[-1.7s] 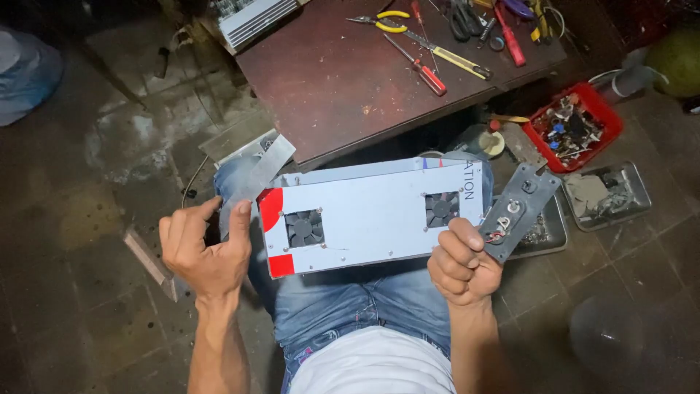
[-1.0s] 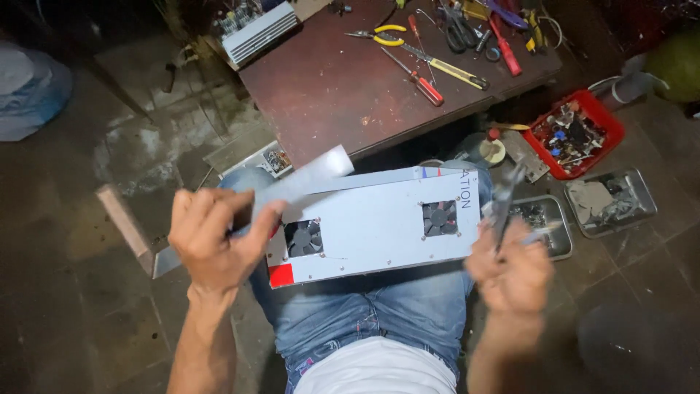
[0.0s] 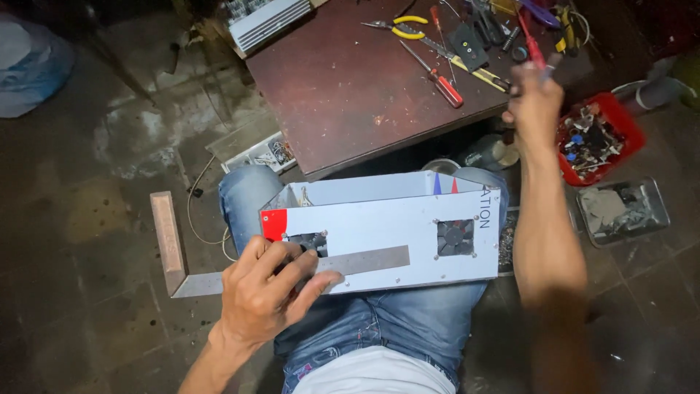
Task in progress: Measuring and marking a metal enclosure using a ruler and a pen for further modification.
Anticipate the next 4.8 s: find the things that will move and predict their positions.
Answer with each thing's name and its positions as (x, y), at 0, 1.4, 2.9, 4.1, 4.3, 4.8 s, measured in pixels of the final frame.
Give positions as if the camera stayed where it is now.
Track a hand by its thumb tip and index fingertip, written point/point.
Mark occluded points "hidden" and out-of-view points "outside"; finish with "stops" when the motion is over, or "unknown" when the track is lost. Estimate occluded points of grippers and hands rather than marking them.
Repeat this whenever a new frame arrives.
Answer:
metal try square: (323, 266) (323, 265) (302, 242) (319, 265) stops
blue pencil: (540, 72) (507, 259) (510, 264) (485, 272) (465, 263) (447, 256)
left hand: (338, 276)/(312, 261) (337, 274)/(312, 259) (317, 251)/(292, 235) (326, 268)/(312, 260) stops
right hand: (528, 63)/(512, 72) (496, 251)/(489, 238) (489, 255)/(490, 241) (458, 260)/(455, 253) (432, 253)/(426, 253) (418, 246)/(414, 252)

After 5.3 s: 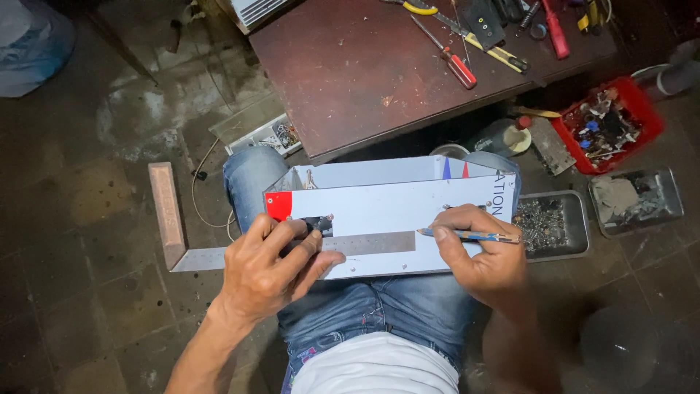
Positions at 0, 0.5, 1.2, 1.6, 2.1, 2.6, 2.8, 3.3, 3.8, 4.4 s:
metal try square: (328, 246) (328, 247) (298, 243) (335, 233) (372, 246) (372, 241) (371, 241) (372, 242) (371, 240) (306, 260)
blue pencil: (468, 235) (469, 240) (529, 20) (622, 160) (560, 237) (556, 234) (555, 235) (555, 237) (553, 235) (547, 41)
black connector plate: (481, 22) (481, 22) (493, 19) (532, 112) (481, 192) (474, 193) (473, 193) (472, 195) (471, 193) (508, 20)
left hand: (334, 250)/(319, 240) (333, 250)/(318, 240) (314, 244)/(284, 245) (362, 233)/(329, 225) (392, 247)/(360, 240) (390, 247)/(358, 238) (388, 248)/(357, 240) (389, 248)/(359, 240) (387, 245)/(357, 237) (307, 277)/(292, 293)
right hand: (441, 226)/(434, 232) (441, 229)/(435, 236) (501, 35)/(504, 36) (548, 151)/(547, 151) (503, 223)/(499, 219) (499, 225)/(494, 245) (498, 227)/(495, 224) (498, 232)/(494, 225) (495, 229)/(491, 227) (512, 49)/(516, 48)

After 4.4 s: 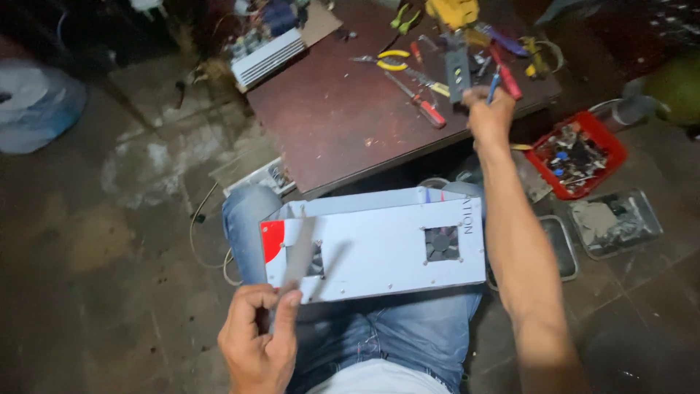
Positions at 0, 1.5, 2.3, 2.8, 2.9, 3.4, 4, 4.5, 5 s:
metal try square: (292, 279) (390, 337) (391, 335) (390, 335) (389, 336) (389, 335) (390, 335) (323, 323) (326, 294)
blue pencil: (493, 86) (556, 141) (517, 193) (515, 203) (520, 204) (501, 229) (488, 237) (488, 252) (451, 280)
black connector plate: (457, 72) (439, 82) stops
left hand: (292, 294)/(280, 311) (386, 309)/(399, 311) (385, 307)/(400, 306) (384, 308)/(400, 306) (384, 308)/(399, 307) (383, 308)/(399, 305) (385, 311)/(400, 309) (314, 340)/(319, 346) (301, 285)/(322, 278)
right hand: (467, 94)/(469, 93) (519, 128)/(521, 125) (479, 172)/(485, 168) (481, 180)/(485, 178) (489, 185)/(482, 182) (488, 220)/(456, 204) (481, 229)/(449, 222) (466, 245)/(456, 226) (424, 271)/(421, 259)

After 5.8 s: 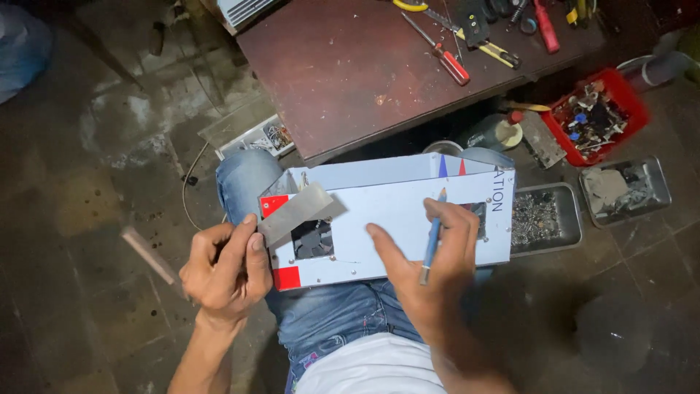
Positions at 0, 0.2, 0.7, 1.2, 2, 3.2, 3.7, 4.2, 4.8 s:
metal try square: (266, 231) (267, 231) (277, 233) (355, 253) (350, 246) stops
blue pencil: (433, 238) (450, 239) (435, 232) (485, 253) (468, 252) (456, 241) (447, 244) (416, 245) (422, 250)
left hand: (251, 236)/(250, 220) (253, 237)/(253, 221) (262, 238)/(264, 221) (350, 255)/(344, 239) (339, 245)/(338, 230) stops
right hand: (375, 229)/(429, 205) (409, 229)/(442, 207) (374, 230)/(435, 202) (460, 243)/(486, 218) (447, 247)/(438, 231) (433, 236)/(425, 229) (424, 239)/(414, 234) (391, 243)/(380, 233) (399, 246)/(386, 235)

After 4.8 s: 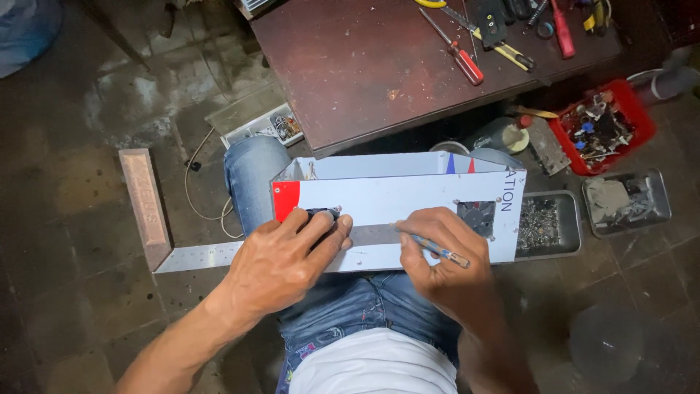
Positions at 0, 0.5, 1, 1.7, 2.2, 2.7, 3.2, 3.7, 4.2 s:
metal try square: (355, 235) (355, 235) (355, 235) (285, 246) (263, 221) stops
blue pencil: (432, 246) (460, 243) (464, 243) (505, 258) (469, 242) stops
left hand: (346, 238)/(344, 220) (346, 238)/(344, 220) (346, 238)/(344, 220) (277, 253)/(273, 236) (249, 239)/(247, 218) (254, 239)/(251, 218) stops
right hand: (409, 240)/(396, 229) (436, 237)/(427, 230) (438, 232)/(430, 227) (477, 250)/(469, 251) (441, 231)/(442, 224) stops

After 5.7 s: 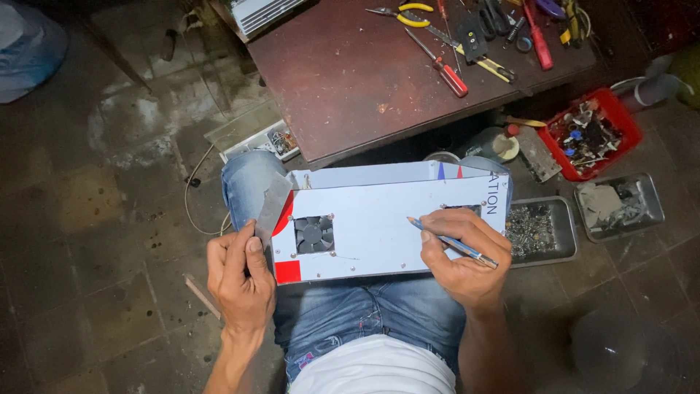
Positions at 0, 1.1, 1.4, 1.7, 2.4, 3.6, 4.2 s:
blue pencil: (453, 242) (453, 245) (454, 247) (455, 247) (455, 244) (420, 239) (414, 235)
right hand: (426, 232)/(423, 227) (425, 234)/(424, 231) (428, 237)/(425, 234) (427, 237)/(425, 234) (427, 233)/(425, 230) (391, 235)/(394, 227) (386, 231)/(387, 223)

